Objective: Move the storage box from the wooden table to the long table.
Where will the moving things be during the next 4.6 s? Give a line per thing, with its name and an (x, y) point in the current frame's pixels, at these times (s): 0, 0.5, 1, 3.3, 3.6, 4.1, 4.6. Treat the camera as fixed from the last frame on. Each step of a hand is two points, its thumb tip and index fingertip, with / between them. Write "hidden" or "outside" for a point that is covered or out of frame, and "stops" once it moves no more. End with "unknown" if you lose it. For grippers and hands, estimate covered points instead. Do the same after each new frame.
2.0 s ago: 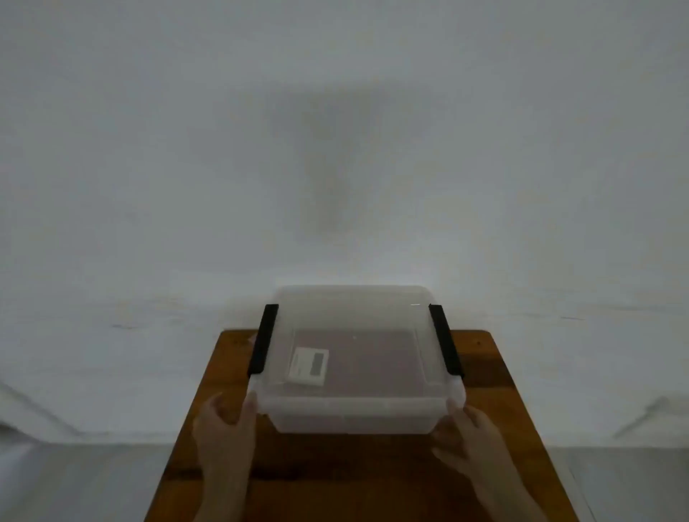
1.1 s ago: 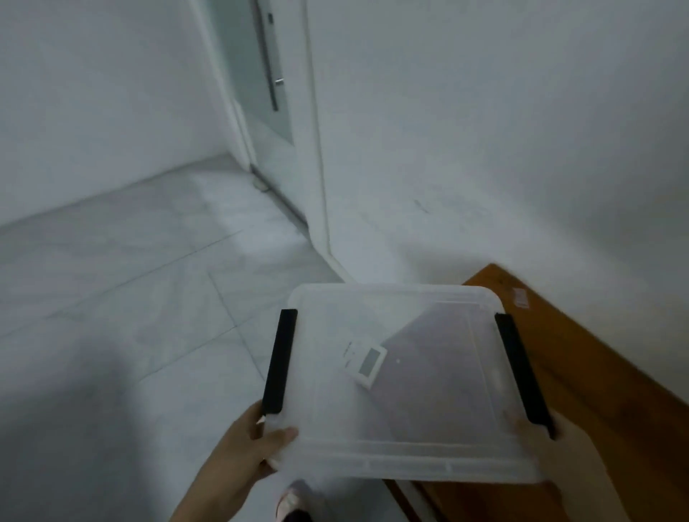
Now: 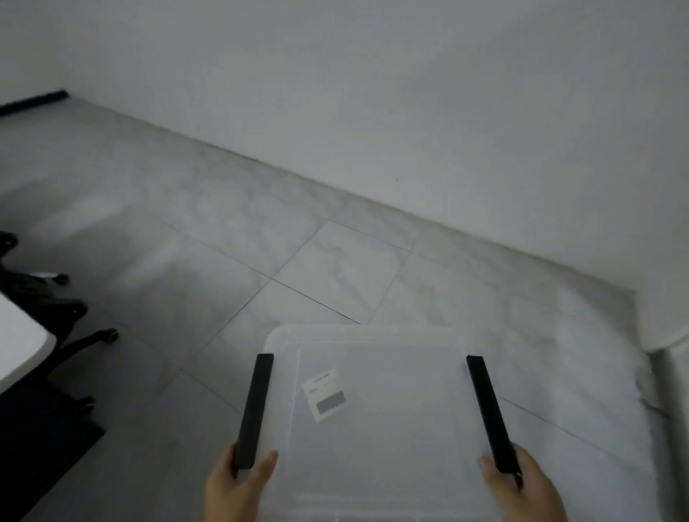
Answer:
clear plastic storage box with black latches: (374, 428) (279, 223) (190, 160) outside outside outside outside
clear plastic box lid: (374, 420) (276, 217) (188, 157) outside outside outside outside
small white digital thermometer: (325, 395) (248, 217) (165, 163) outside outside outside outside
left hand: (276, 450)/(258, 444) (226, 246)/(212, 243) (153, 177)/(141, 185) outside outside outside outside
right hand: (470, 457)/(483, 447) (335, 213)/(341, 215) (227, 145)/(233, 148) outside outside outside outside

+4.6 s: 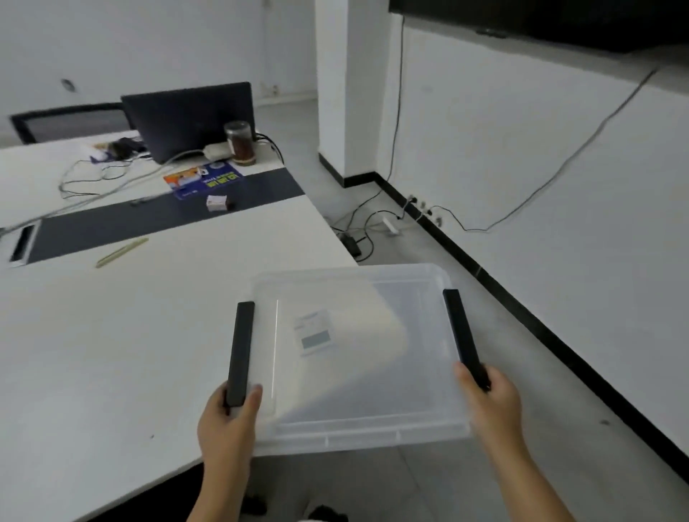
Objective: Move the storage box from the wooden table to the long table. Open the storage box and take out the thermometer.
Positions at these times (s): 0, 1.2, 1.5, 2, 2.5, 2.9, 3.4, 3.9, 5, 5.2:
clear plastic storage box with black latches: (354, 363) (274, 302) stops
clear plastic box lid: (354, 351) (274, 300) (277, 305) (248, 293) (29, 436) (35, 433) (33, 440) stops
small white digital thermometer: (314, 333) (232, 305) (230, 314) (230, 314) (228, 318) (227, 321) (225, 325) (249, 248) (241, 227) (251, 232)
left hand: (257, 384)/(251, 383) (181, 336)/(190, 343) (163, 341)/(158, 352) (159, 358)/(122, 347) outside (21, 473)/outside (177, 319)/(164, 301) (201, 282)/(191, 286) (236, 254)/(234, 256) (238, 256)/(233, 249)
right hand: (452, 367)/(460, 385) (339, 264)/(347, 272) (355, 261)/(357, 264) (304, 238)/(315, 246) (92, 333)/(98, 325) (79, 328)/(85, 319) (238, 334)/(212, 317) (263, 267)/(245, 250) (266, 237)/(253, 237) (273, 230)/(262, 235)

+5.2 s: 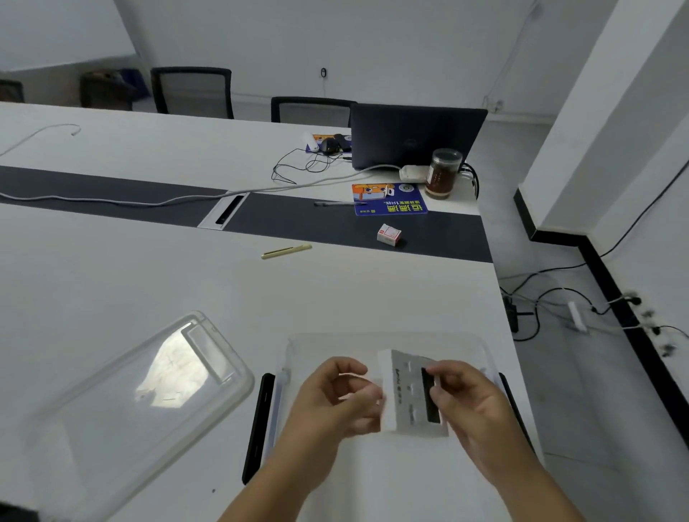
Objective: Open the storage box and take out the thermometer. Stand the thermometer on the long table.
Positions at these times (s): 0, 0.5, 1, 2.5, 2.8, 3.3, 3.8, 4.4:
small white digital thermometer: (413, 394) (412, 402) (425, 426) (390, 350) (413, 271) (395, 252) (384, 255) (385, 255)
left hand: (379, 401)/(376, 383) (387, 405)/(379, 399) (398, 419)/(417, 402) (370, 359)/(381, 324) (365, 329)/(355, 313) (346, 341)/(354, 335) (349, 341)/(357, 335) (215, 355)/(211, 341)
right hand: (452, 424)/(426, 384) (416, 384)/(404, 380) (437, 362)/(432, 401) (412, 352)/(406, 346) (425, 273)/(428, 268) (398, 253)/(400, 250) (383, 251)/(393, 251) (270, 301)/(279, 295)

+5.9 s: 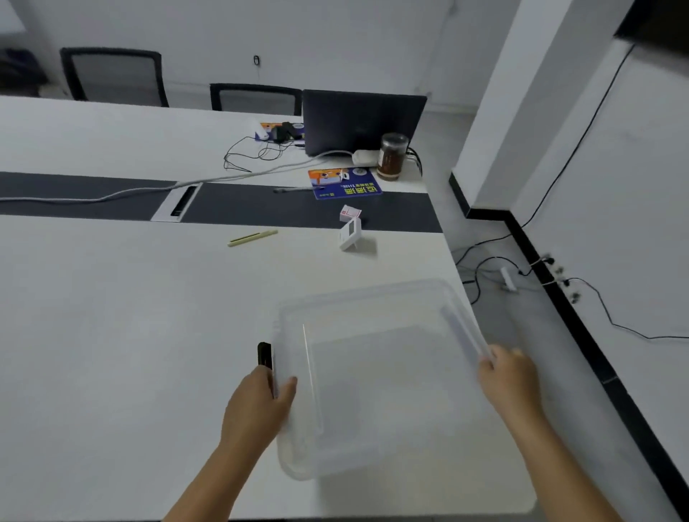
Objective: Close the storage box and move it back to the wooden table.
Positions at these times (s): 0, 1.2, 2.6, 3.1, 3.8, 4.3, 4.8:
clear plastic storage box with black latches: (388, 385) (388, 385) (388, 385) (372, 360) outside outside outside
clear plastic box lid: (382, 373) (376, 353) (374, 352) (373, 349) outside hidden hidden
left hand: (291, 372)/(276, 394) (288, 357)/(266, 365) (292, 353)/(269, 367) (299, 355)/(277, 334) outside unknown
right hand: (488, 358)/(488, 372) (454, 352)/(474, 362) (454, 347)/(475, 355) (450, 357)/(462, 335) (387, 449)/(353, 397) outside outside

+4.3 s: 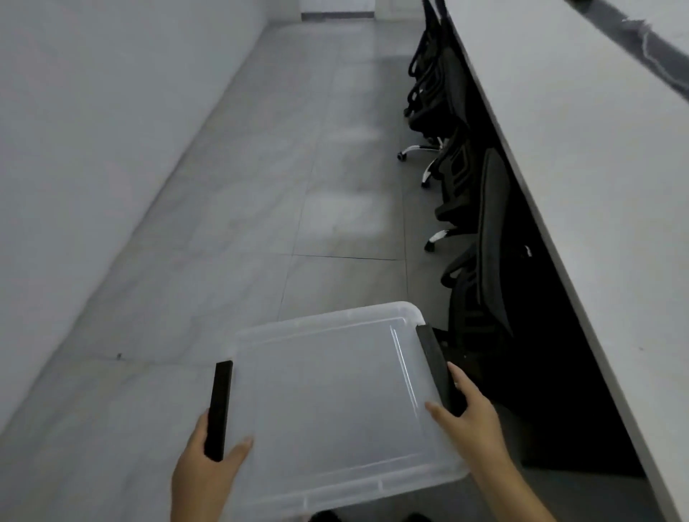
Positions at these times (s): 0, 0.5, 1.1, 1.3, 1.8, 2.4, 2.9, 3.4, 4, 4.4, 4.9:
clear plastic storage box with black latches: (332, 414) (317, 256) (294, 103) (301, 70) (326, 21) outside outside outside outside outside outside
clear plastic box lid: (332, 403) (319, 254) (295, 103) (302, 70) (327, 21) outside outside outside outside outside outside
left hand: (258, 442)/(224, 407) (263, 257)/(242, 244) (257, 97)/(243, 92) (269, 62)/(258, 57) (302, 15)/(293, 13) outside outside outside outside outside outside
right hand: (423, 407)/(440, 359) (370, 254)/(389, 236) (328, 98)/(340, 91) (331, 67)/(344, 62) (350, 15)/(360, 11) outside outside outside outside outside outside

